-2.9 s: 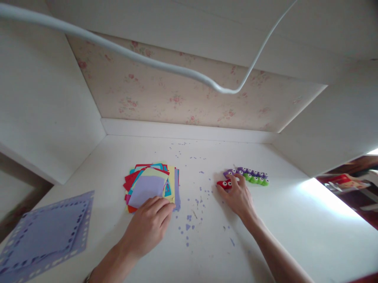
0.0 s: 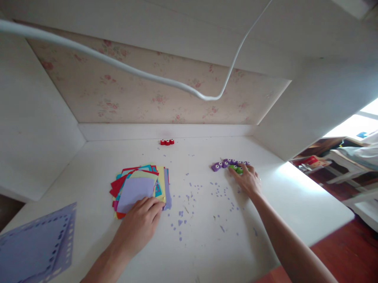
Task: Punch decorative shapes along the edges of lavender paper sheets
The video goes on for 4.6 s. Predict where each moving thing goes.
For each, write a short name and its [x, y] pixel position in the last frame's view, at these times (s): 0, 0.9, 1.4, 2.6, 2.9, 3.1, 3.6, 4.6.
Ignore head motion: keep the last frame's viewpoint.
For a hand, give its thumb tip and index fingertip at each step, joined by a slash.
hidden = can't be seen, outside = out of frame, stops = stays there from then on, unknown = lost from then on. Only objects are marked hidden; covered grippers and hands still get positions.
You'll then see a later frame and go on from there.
group of green craft punches: [239, 170] [212, 189] [183, 148] [181, 140] stops
green craft punch: [232, 168] [232, 168] [232, 168] [232, 171] [212, 150] [193, 141] [190, 140] [190, 140]
right hand: [232, 169]/[238, 164] [211, 192]/[208, 185] [182, 149]/[182, 143] [233, 173]/[230, 170] [212, 152]/[212, 150] [193, 141]/[193, 139] [197, 143]/[194, 135] [219, 171]/[212, 167]

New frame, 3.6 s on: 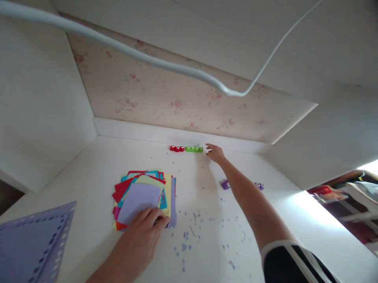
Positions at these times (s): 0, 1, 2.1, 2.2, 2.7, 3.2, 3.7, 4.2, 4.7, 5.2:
group of light purple craft punches: [226, 185] [228, 185] [176, 159] [173, 156] [172, 154] [176, 153] stops
group of purple craft punches: [245, 181] [245, 181] [245, 181] [245, 181] [245, 181] [245, 181] [243, 180] [242, 180] [236, 177] [205, 163]
right hand: [208, 153]/[206, 145] [232, 190]/[223, 183] [175, 161]/[176, 158] [172, 159]/[173, 155] [169, 156]/[172, 150] [253, 166]/[254, 166] [240, 182]/[255, 175] [239, 179]/[248, 175] [230, 176]/[239, 173] [199, 163]/[209, 160]

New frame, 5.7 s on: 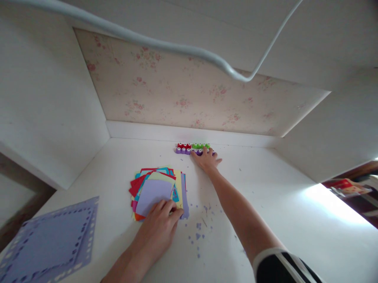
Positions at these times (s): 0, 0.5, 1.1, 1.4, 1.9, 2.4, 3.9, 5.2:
purple craft punch: [214, 154] [212, 152] [210, 152] [210, 152] [210, 152] [210, 152] hidden [199, 196]
purple craft punch: [265, 179] [265, 179] [206, 151] stops
small lavender paper square: [154, 196] [154, 196] [154, 196] [154, 196] [157, 198] [188, 198] [219, 193] [220, 202]
left hand: [175, 218]/[183, 217] [175, 217]/[184, 216] [176, 216]/[184, 216] [177, 217]/[184, 217] [162, 210]/[158, 198] [189, 211]/[187, 196] unknown
right hand: [193, 151]/[205, 147] [206, 155]/[213, 145] [205, 154]/[208, 149] [206, 155]/[211, 146] [229, 176]/[225, 177] [232, 177]/[226, 178] [223, 193]/[222, 179] [229, 193]/[223, 186]

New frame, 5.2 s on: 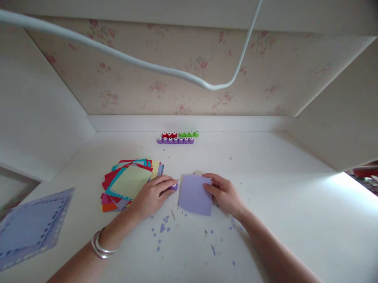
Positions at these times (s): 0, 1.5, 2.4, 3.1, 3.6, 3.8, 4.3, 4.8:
small lavender paper square: [196, 194] [196, 201] [192, 202] stops
left hand: [174, 188]/[179, 182] [174, 188]/[176, 182] [177, 193]/[179, 182] [177, 192]/[179, 183] [176, 193]/[179, 184] [176, 192]/[181, 185] [177, 192]/[184, 184] [177, 191]/[184, 188]
right hand: [205, 185]/[201, 178] [203, 186]/[198, 183] [200, 188]/[194, 182] stops

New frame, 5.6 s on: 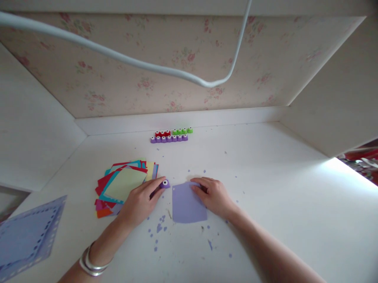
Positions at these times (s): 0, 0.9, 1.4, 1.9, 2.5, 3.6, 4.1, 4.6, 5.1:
purple craft punch: [165, 184] [176, 180] [214, 161] [227, 162] stops
purple craft punch: [185, 138] [185, 138] [185, 138] [185, 138] [188, 138] [174, 185] [172, 183] [176, 185] [179, 176]
small lavender paper square: [189, 203] [208, 205] [207, 219] [206, 217] [200, 206] [201, 194] [201, 191] [195, 188] [196, 179]
left hand: [164, 189]/[166, 179] [174, 183]/[180, 176] [212, 161]/[219, 161] [222, 160]/[229, 156] [192, 143]/[191, 136] [177, 186]/[177, 181] [175, 184]/[174, 179] [178, 185]/[176, 180] [180, 178]/[178, 175]
right hand: [195, 186]/[189, 183] [206, 183]/[203, 180] [203, 195]/[198, 191] [203, 193]/[198, 189] [201, 186]/[197, 183] [202, 177]/[200, 175] [203, 174]/[201, 172] [201, 171]/[198, 172] [201, 166]/[198, 167]

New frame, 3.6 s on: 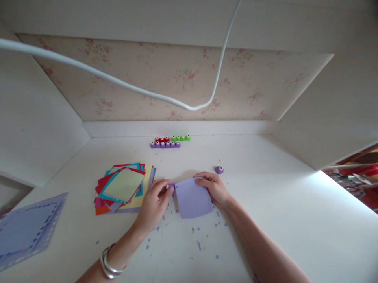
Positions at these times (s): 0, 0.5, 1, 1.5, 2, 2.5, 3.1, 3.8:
purple craft punch: [169, 187] [168, 185] [171, 187] [174, 179] [168, 189] [167, 195] stops
small lavender paper square: [194, 197] [194, 194] [189, 192] [190, 183] [194, 189] [189, 201] stops
left hand: [172, 188]/[173, 184] [170, 186]/[170, 182] [173, 187]/[172, 183] [175, 181]/[174, 179] [168, 193]/[169, 185] [169, 200]/[169, 192] stops
right hand: [195, 181]/[194, 179] [196, 179]/[195, 177] [194, 176]/[192, 177] [195, 171]/[193, 173] [198, 176]/[197, 175] [193, 184]/[191, 184] stops

